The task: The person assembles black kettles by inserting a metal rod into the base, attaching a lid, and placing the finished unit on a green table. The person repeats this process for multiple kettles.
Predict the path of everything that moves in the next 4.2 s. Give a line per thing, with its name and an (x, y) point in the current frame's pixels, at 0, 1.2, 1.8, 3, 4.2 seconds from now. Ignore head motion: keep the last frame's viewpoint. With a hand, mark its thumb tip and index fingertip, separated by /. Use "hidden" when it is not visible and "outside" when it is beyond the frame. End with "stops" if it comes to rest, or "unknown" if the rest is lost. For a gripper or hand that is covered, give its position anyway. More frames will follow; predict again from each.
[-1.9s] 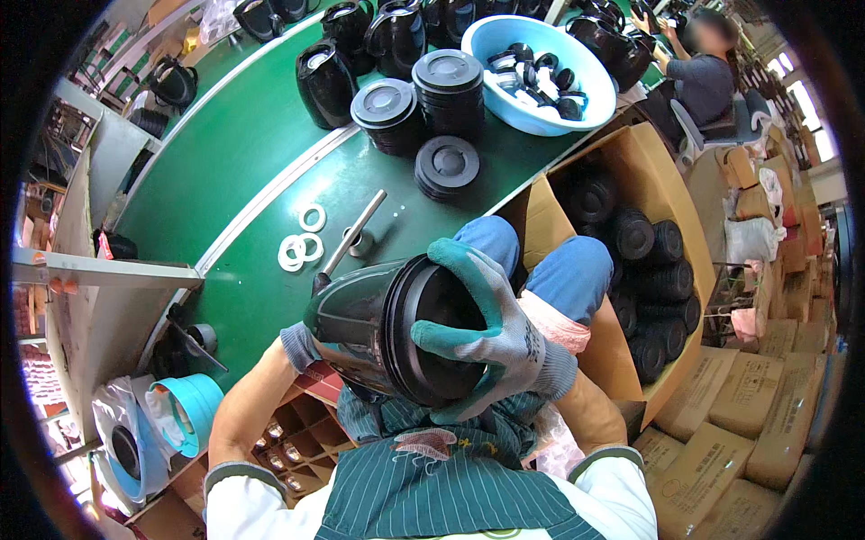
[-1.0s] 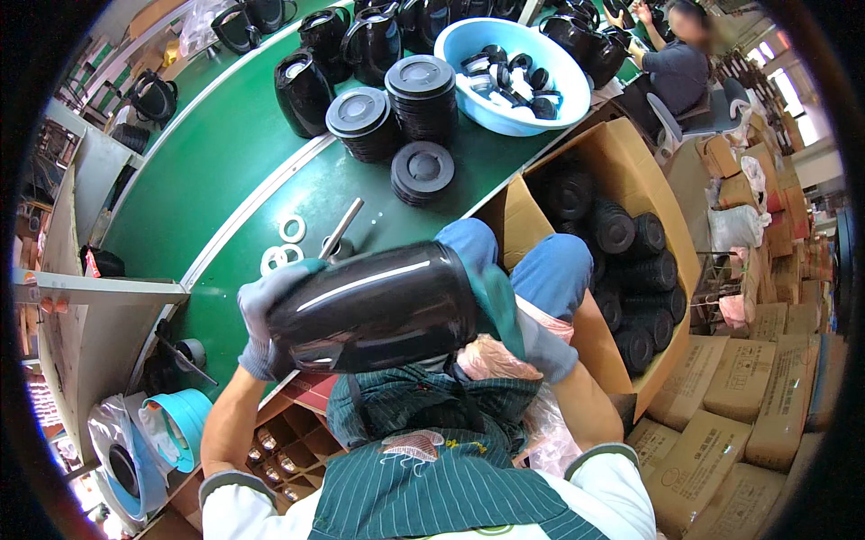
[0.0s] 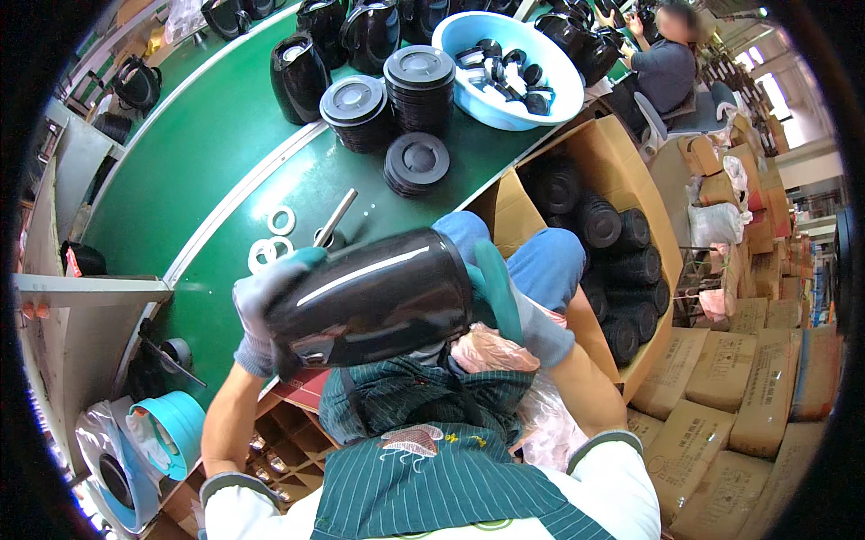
black kettle: (372, 300) (421, 303) (531, 321) (481, 315) (458, 331)
round black base cap: (464, 277) hidden hidden hidden (482, 310)
left hand: (318, 292)/(319, 265) (397, 306)/(403, 248) (534, 398)/(575, 291) (463, 391)/(363, 257) (330, 248)/(304, 220)
right hand: (474, 278)/(464, 246) (478, 300)/(492, 255) (547, 312)/(533, 273) (577, 331)/(534, 277) (503, 297)/(506, 259)

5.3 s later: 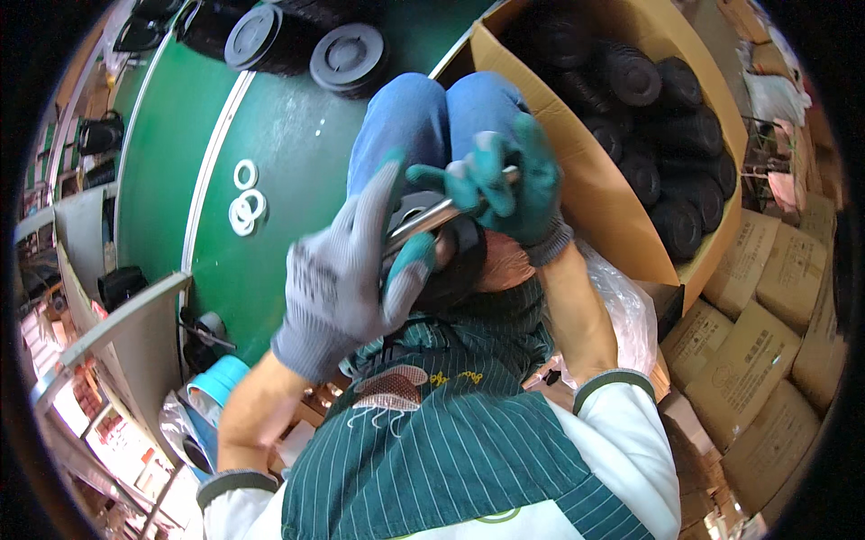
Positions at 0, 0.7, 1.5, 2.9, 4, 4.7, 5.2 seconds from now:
black kettle: (439, 263) (439, 263) (424, 292) (178, 66) (181, 54) stops
black kettle: hidden hidden hidden (100, 292) (98, 287) (59, 299) (177, 267)
metal T-handle wrench: (435, 216) (429, 223) (293, 161) (281, 164) stops
round black base cap: (439, 247) (396, 238) (407, 294) hidden hidden hidden hidden
left hand: (406, 252)/(395, 163) (504, 132)/(509, 140) (304, 179)/(278, 162) (175, 65)/(155, 60) (117, 262)/(119, 262) (132, 265)/(123, 249) (257, 274)/(214, 248)
right hand: (527, 128)/(500, 186) (421, 381)/(422, 356) (419, 364)/(419, 291) (393, 171)/(364, 213) unknown

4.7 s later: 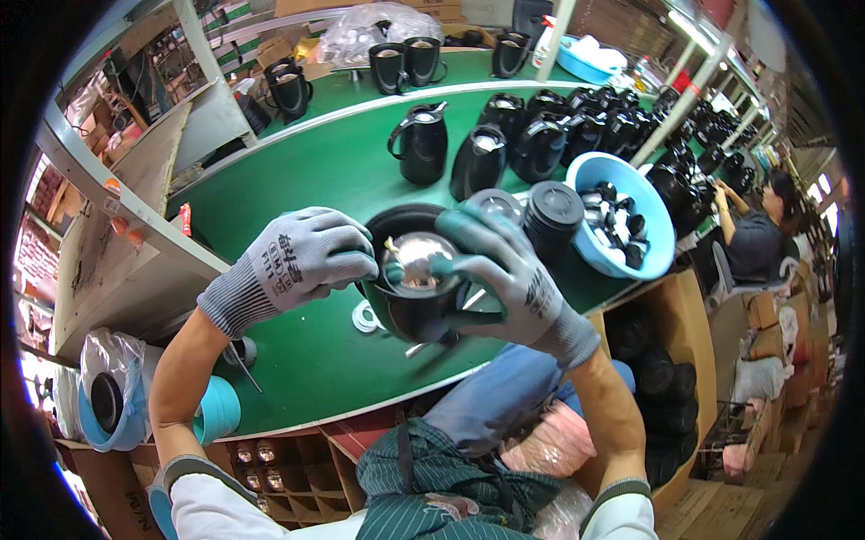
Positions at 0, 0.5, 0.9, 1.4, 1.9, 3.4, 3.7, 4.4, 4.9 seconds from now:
black kettle: (416, 274) (520, 379) (437, 354) (421, 364) (489, 404) (483, 391) (517, 413) (508, 420) (479, 414)
round black base cap: (528, 285) (528, 285) (528, 285) (536, 279) (529, 407) (524, 382) (552, 408) (567, 436) (553, 436)
left hand: (342, 280)/(365, 268) (424, 387)/(424, 349) (400, 356)/(407, 331) (417, 398)/(427, 375) (450, 418)/(469, 387) (433, 390)/(443, 381) (434, 371)/(439, 357) (441, 406)/(456, 385) (391, 373)/(402, 358)
right hand: (464, 324)/(457, 257) (532, 398)/(548, 355) (517, 360)/(508, 344) (504, 302)/(544, 257) (504, 468)/(539, 389) (559, 448)/(573, 383) (551, 411)/(563, 369) (529, 492)/(570, 413) (523, 491)/(573, 401)

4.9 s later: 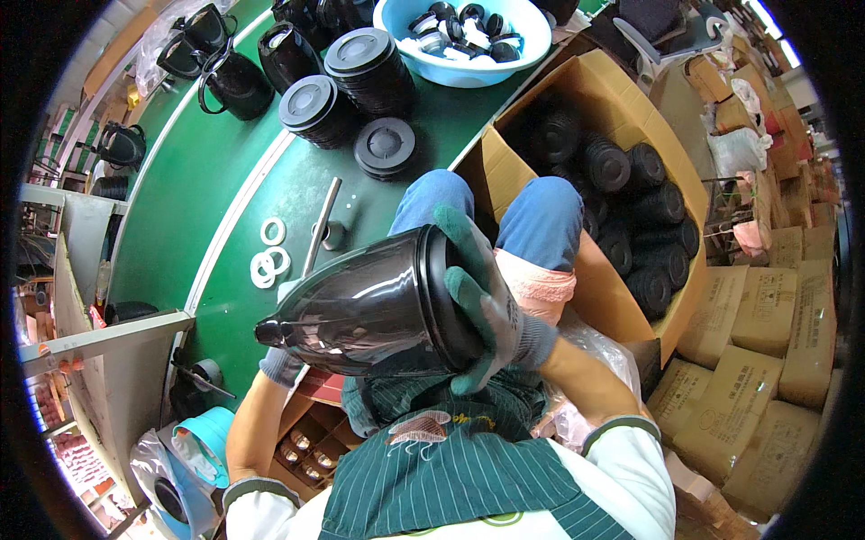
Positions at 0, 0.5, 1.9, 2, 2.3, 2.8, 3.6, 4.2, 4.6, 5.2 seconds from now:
black kettle: (368, 308) (363, 283) (539, 289) (541, 291) (546, 293) (466, 308) (463, 323) stops
metal T-handle wrench: (323, 229) (323, 229) (323, 229) (323, 229) (323, 229) (341, 214) (490, 284) (473, 298) (451, 287) (491, 287)
round black base cap: (453, 300) (455, 261) hidden hidden hidden (472, 288) (495, 293) (448, 289) (459, 309) (478, 321)
left hand: (301, 306)/(309, 284) (304, 271)/(301, 253) (481, 382)/(508, 238) (482, 382)/(511, 240) (459, 371)/(481, 272) (349, 236)/(329, 205) (458, 256)/(473, 232) (586, 266)/(598, 256) (468, 298)/(470, 258) (475, 332)/(474, 258)
right hand: (457, 383)/(447, 246) (459, 326)/(463, 230) (551, 270)/(544, 235) (559, 268)/(544, 234) (627, 248)/(576, 210) (519, 273)/(515, 213) (564, 285)/(543, 310) (380, 399)/(382, 361) (612, 279)/(560, 227) (525, 240)/(519, 255)

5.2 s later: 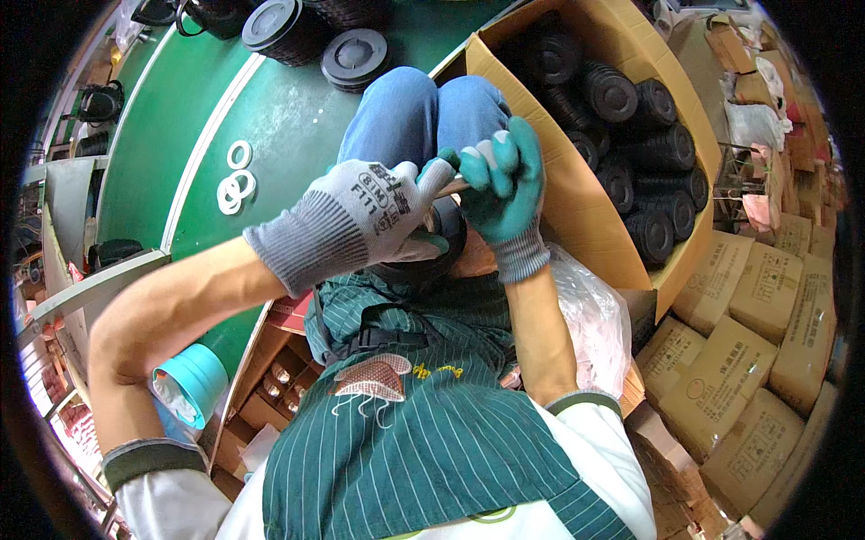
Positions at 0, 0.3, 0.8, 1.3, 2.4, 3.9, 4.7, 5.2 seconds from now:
black kettle: (419, 250) (419, 250) (400, 240) (392, 296) (202, 41) (203, 29) stops
black kettle: hidden hidden (114, 260) (114, 260) (114, 260) (173, 168) (269, 214) (276, 214)
metal T-handle wrench: (439, 196) (448, 197) (274, 152) (267, 152) (250, 156) stops
round black base cap: (422, 236) (421, 229) (399, 229) (391, 305) hidden hidden hidden hidden
left hand: (428, 252)/(426, 167) (417, 242)/(476, 173) (281, 166)/(265, 150) (293, 192)/(266, 156) (203, 50)/(183, 37) (159, 222)/(153, 190) (244, 218)/(241, 194) (282, 236)/(292, 214)
right hand: (483, 140)/(476, 158) (566, 203)/(531, 223) (399, 308)/(435, 184) (397, 365)/(422, 281) (354, 114)/(311, 150) (247, 174)/(184, 132) (292, 121)/(304, 131) (339, 88)/(353, 19)

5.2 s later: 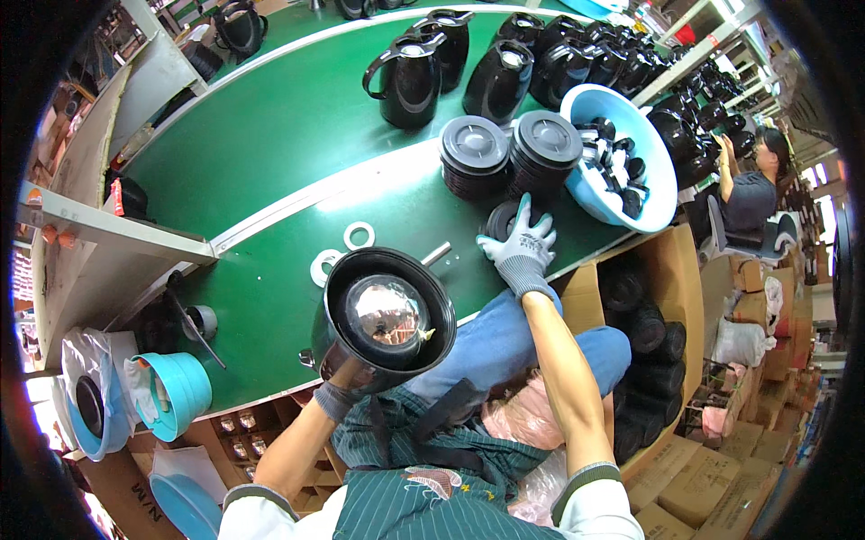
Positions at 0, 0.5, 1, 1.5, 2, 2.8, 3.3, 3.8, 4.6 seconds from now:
black kettle: (378, 321) (428, 356) (465, 394) (481, 369) (457, 425) (488, 387) (471, 423) (459, 361) (501, 388)
round black base cap: (514, 221) (523, 377) (552, 422) (582, 391) (522, 460) (576, 398) (536, 465) (543, 378) (591, 397)
left hand: (381, 350)/(391, 330) (428, 357)/(446, 332) (435, 369)/(462, 352) (436, 348)/(460, 339) (450, 390)/(479, 380) (450, 351)/(456, 323) (461, 404)/(491, 367) (422, 316)/(436, 300) (447, 345)/(462, 315)
right hand: (484, 243)/(531, 193) (492, 456)/(540, 341) (508, 484)/(565, 421) (555, 434)/(596, 340) (485, 515)/(497, 471) (594, 387)/(583, 337) (508, 524)/(504, 482) (549, 394)/(551, 337) (609, 411)/(591, 338)

